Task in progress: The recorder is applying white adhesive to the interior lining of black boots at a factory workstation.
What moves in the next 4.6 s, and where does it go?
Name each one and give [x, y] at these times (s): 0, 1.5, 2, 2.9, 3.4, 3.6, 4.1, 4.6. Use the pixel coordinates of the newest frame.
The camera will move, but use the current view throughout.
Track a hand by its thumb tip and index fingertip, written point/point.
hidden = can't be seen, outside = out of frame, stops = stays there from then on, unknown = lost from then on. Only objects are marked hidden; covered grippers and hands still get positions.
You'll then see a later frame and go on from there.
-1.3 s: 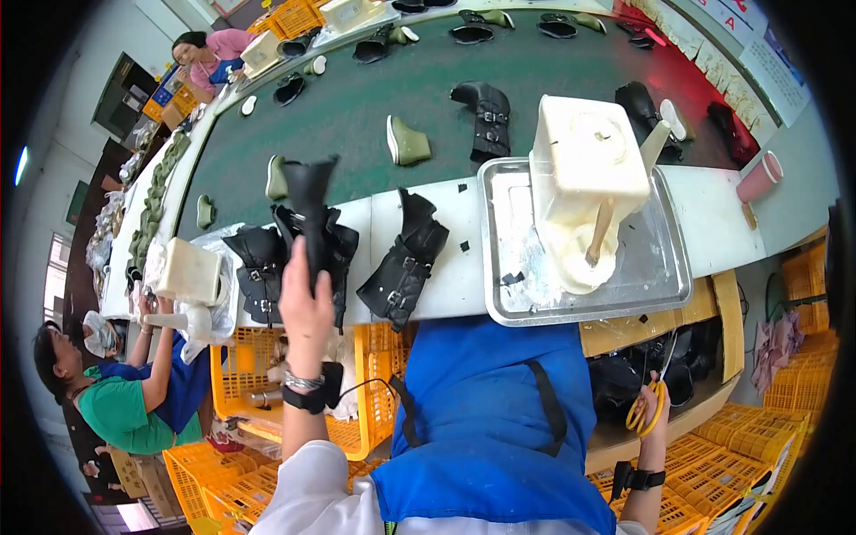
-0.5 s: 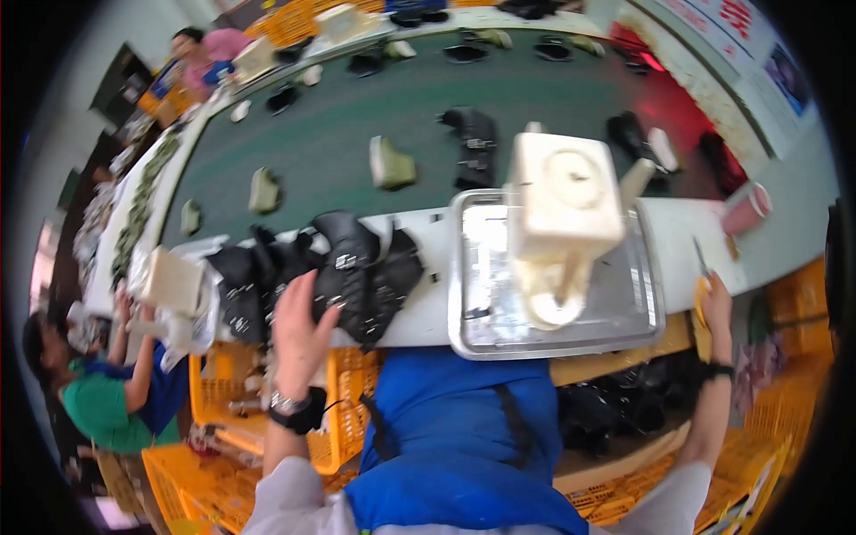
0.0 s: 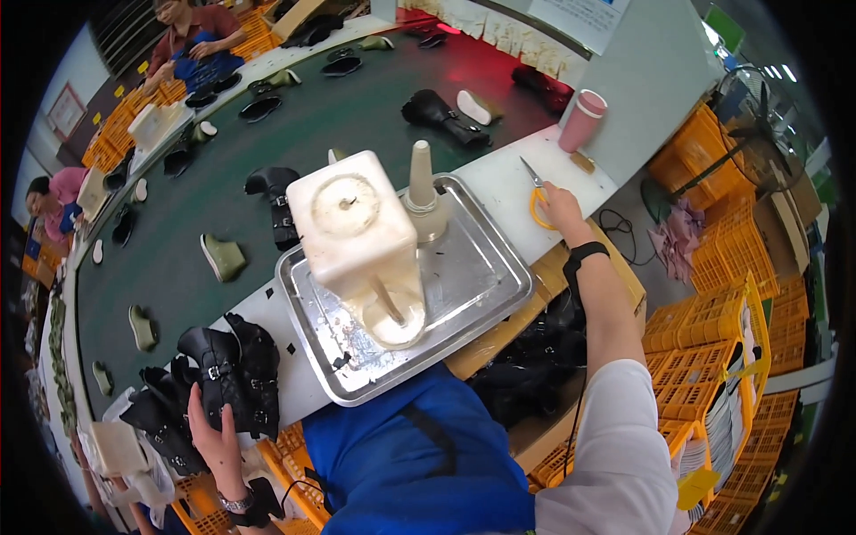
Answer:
yellow-handled scissors: [539, 195] [503, 217] stops
wooden glue brush: [388, 302] [388, 302] [388, 302] [436, 302] [415, 291] [380, 336] [388, 340] [352, 317]
black buckled boot upper: [221, 374] [240, 406] [267, 378] [300, 408] [325, 404] [334, 403] [326, 404] [338, 389]
left hand: [222, 411]/[195, 387] [253, 443]/[227, 401] [303, 420]/[259, 379] [283, 449]/[314, 403] [297, 445]/[344, 402] [302, 446]/[350, 404] [301, 461]/[326, 399] [340, 432]/[303, 364]
right hand: [542, 204]/[546, 185] [263, 432]/[254, 410] [298, 412]/[298, 398] [423, 297]/[432, 296] [424, 273]/[407, 281] [357, 343]/[352, 329] [373, 346]/[367, 337] [333, 323]/[339, 314]

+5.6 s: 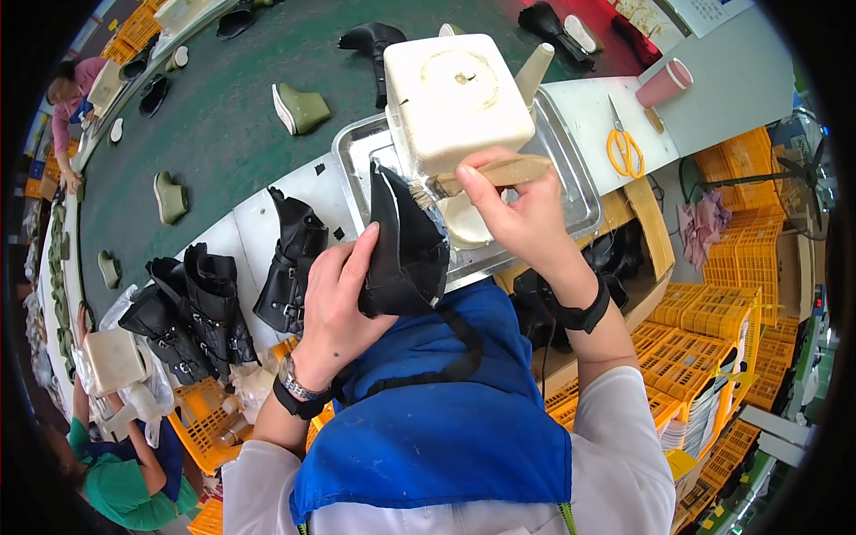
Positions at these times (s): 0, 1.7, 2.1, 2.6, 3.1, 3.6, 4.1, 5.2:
wooden glue brush: [481, 177] [547, 141] [444, 197] [452, 235] [484, 222] [521, 218] [585, 210] [571, 212]
black buckled boot upper: [401, 254] [327, 232] [347, 314] [361, 320] [355, 316] [353, 303] [188, 93] [265, 128]
black buckled boot upper: [290, 262] [290, 262] [290, 262] [290, 262] [290, 262] [290, 262] [290, 262] [296, 246]
left hand: [388, 295]/[372, 226] [337, 289]/[302, 185] [272, 298]/[377, 300] [289, 333]/[377, 311] [288, 357]/[364, 303] [292, 385]/[342, 315] [208, 101]/[177, 57] [328, 261]/[278, 214]
right hand: [461, 176]/[463, 172] [541, 134]/[531, 130] [417, 207]/[404, 192] [422, 248]/[420, 244] [457, 234]/[455, 232] [488, 219]/[478, 215] [582, 201]/[570, 202] [579, 205]/[564, 200]

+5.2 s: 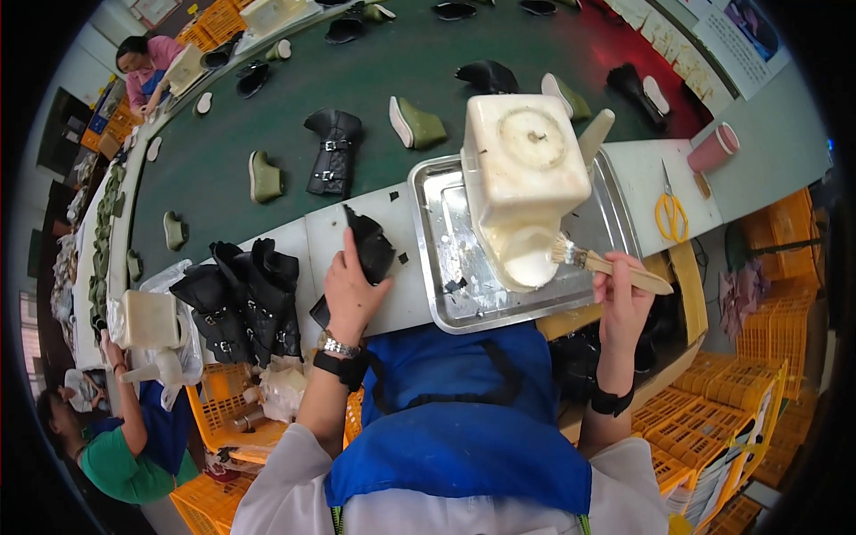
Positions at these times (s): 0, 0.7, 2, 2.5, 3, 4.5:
wooden glue brush: [610, 267] [595, 262] [531, 264] [591, 254] [530, 261] [555, 256]
black buckled boot upper: [364, 261] [418, 296] [465, 338] [433, 305] [476, 316] [423, 267]
left hand: [384, 280]/[347, 229] [373, 325]/[425, 292] [459, 329]/[476, 325] [431, 296]/[448, 298] [436, 328]/[447, 296] [402, 295]/[386, 255]
right hand: [619, 262]/[606, 256] [581, 253]/[578, 250] [484, 280]/[489, 271] [561, 240]/[546, 239] [491, 278]/[494, 264] [543, 261]/[547, 259]

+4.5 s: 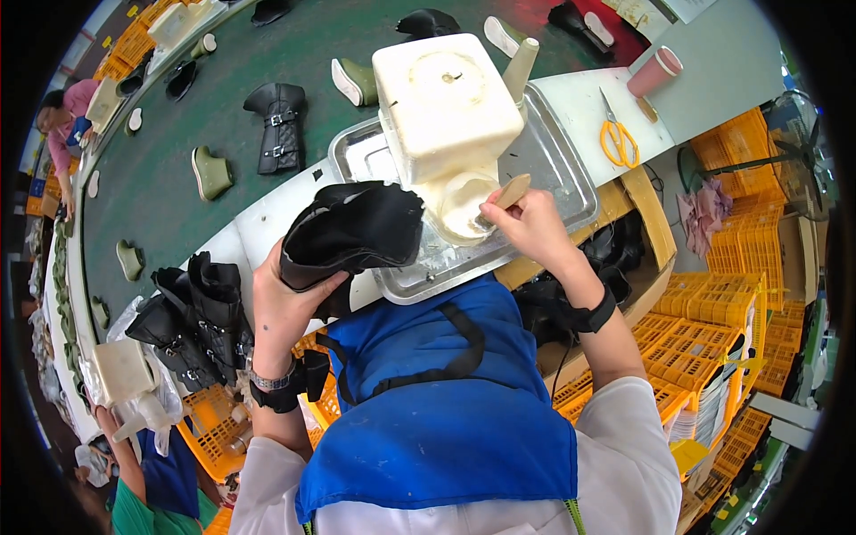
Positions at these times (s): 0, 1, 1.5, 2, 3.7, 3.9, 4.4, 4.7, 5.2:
wooden glue brush: [502, 202] [488, 207] [473, 179] [474, 195] [453, 219] [458, 212] [440, 241] [420, 243] [528, 126]
black buckled boot upper: [348, 241] [387, 265] [377, 243] [368, 232] [339, 227] [335, 229] [334, 228] [326, 227] [324, 270]
left hand: [343, 276]/[318, 237] [378, 300]/[361, 248] [363, 272]/[330, 230] [340, 268]/[313, 227] [327, 239]/[303, 218] [322, 240]/[297, 218] [319, 238]/[298, 214] [321, 235]/[313, 208] [304, 296]/[294, 216]
right hand: [489, 209]/[494, 206] [456, 217]/[461, 211] [449, 184]/[453, 180] [448, 199]/[452, 197] [431, 220]/[427, 220] [436, 211]/[433, 211] [405, 246]/[408, 240] [383, 256]/[384, 254] [530, 114]/[509, 114]

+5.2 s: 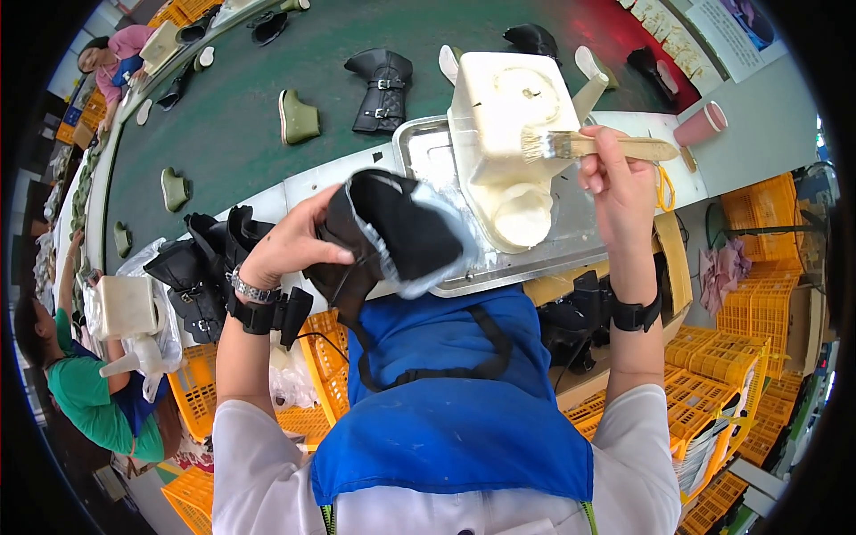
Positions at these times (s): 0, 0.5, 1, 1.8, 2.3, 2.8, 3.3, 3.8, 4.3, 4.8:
wooden glue brush: [597, 146] [497, 188] [497, 206] [495, 177] [482, 215] [567, 158] [592, 197] [619, 226] [613, 237] [617, 227]
black buckled boot upper: [381, 241] [419, 274] [412, 270] [418, 274] [412, 293] [375, 230] [329, 174] [234, 99] [264, 137] [276, 127]
left hand: [357, 261]/[360, 184] [389, 272]/[411, 229] [382, 280]/[395, 243] [385, 276]/[403, 249] [410, 276]/[426, 258] [348, 234]/[380, 211] [303, 186]/[326, 171] [242, 120]/[220, 114] [279, 143]/[258, 132] [298, 201]/[243, 150]
right hand: [600, 136]/[582, 133] [460, 193]/[455, 186] [469, 213]/[471, 212] [464, 185]/[465, 186] [445, 229]/[441, 220] [557, 145]/[542, 149] [589, 188]/[576, 186] [620, 214]/[611, 215] [610, 227]/[604, 227] [611, 215]/[600, 214]

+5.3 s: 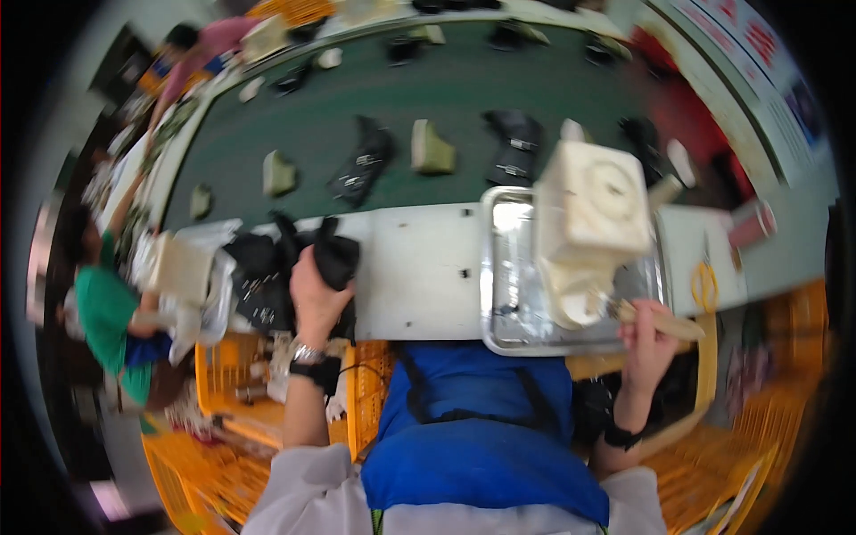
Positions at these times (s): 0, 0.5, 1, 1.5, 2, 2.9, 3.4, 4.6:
wooden glue brush: [649, 318] [490, 244] [499, 238] [607, 249] [634, 286] [647, 280] [620, 301] [589, 275]
black buckled boot upper: [334, 267] [451, 280] [454, 269] [432, 256] [445, 260] [506, 316] [501, 314] [499, 283]
left hand: [347, 284]/[314, 245] [437, 291]/[421, 235] [434, 288]/[423, 246] [419, 285]/[415, 249] [442, 299]/[442, 253] [489, 352]/[505, 295] [480, 354]/[496, 291] [476, 302]/[492, 265]
right hand: [640, 309]/[635, 303] [488, 261]/[494, 242] [496, 253]/[502, 227] [595, 244]/[584, 231] [619, 278]/[618, 283] [640, 273]/[630, 275] [597, 298]/[597, 291] [574, 273]/[568, 273]

